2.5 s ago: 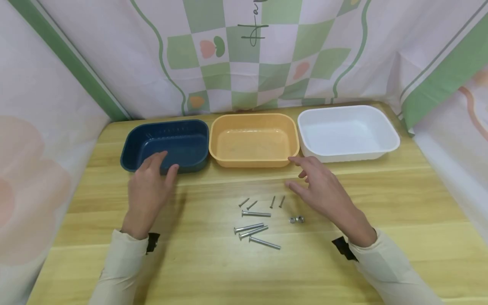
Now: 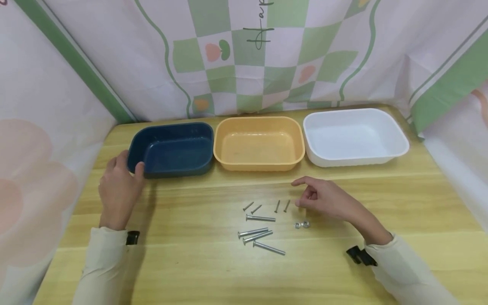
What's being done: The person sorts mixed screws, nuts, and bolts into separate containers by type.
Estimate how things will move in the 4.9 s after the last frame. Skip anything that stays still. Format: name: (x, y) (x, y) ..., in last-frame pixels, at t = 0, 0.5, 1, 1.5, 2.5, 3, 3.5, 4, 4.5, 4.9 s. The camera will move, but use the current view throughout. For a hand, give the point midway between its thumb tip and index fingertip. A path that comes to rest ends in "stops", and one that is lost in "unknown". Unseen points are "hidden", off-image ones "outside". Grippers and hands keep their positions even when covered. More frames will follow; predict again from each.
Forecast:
small dark screw: (287, 206) (287, 206) (287, 206) (287, 206) (287, 207) (284, 207) (284, 207) (284, 203) (283, 197) (275, 191)
right hand: (304, 194) (307, 194) (303, 196) (297, 200) (296, 206) (294, 206) (295, 206) (297, 204) (296, 200) (287, 193)

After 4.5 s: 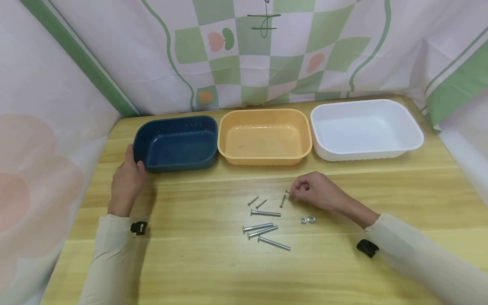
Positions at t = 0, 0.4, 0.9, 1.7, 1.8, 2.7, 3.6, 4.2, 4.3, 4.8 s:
small dark screw: (289, 192) (280, 186) (268, 183) (245, 178) (243, 177) (218, 157) (203, 148) (198, 148) stops
right hand: (302, 195) (293, 188) (281, 185) (258, 181) (256, 180) (232, 159) (214, 151) (209, 150) (208, 150) (204, 148)

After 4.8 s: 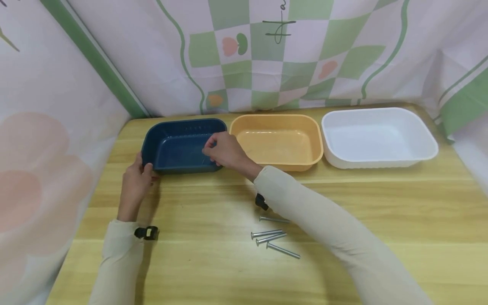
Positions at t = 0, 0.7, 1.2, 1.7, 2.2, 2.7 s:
right hand: (214, 151) (219, 152) (229, 145) (242, 149) (254, 154) (271, 160)

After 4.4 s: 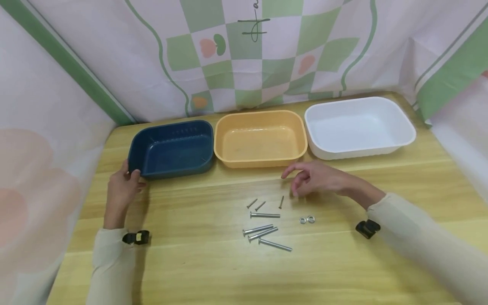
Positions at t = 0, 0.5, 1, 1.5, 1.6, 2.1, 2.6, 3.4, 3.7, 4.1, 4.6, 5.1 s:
small dark screw: (281, 202) (281, 202) (281, 202) (279, 201) (278, 201) (278, 203) (278, 203) (274, 199) (273, 196) (268, 190) (259, 186) (249, 180)
right hand: (299, 186) (293, 193) (291, 198) (289, 204) (289, 205) (289, 204) (289, 204) (285, 201) (284, 198) (278, 193) (270, 189) (259, 182)

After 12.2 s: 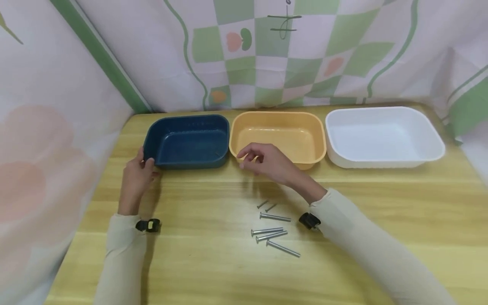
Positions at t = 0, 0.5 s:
right hand: (249, 162) (266, 163)

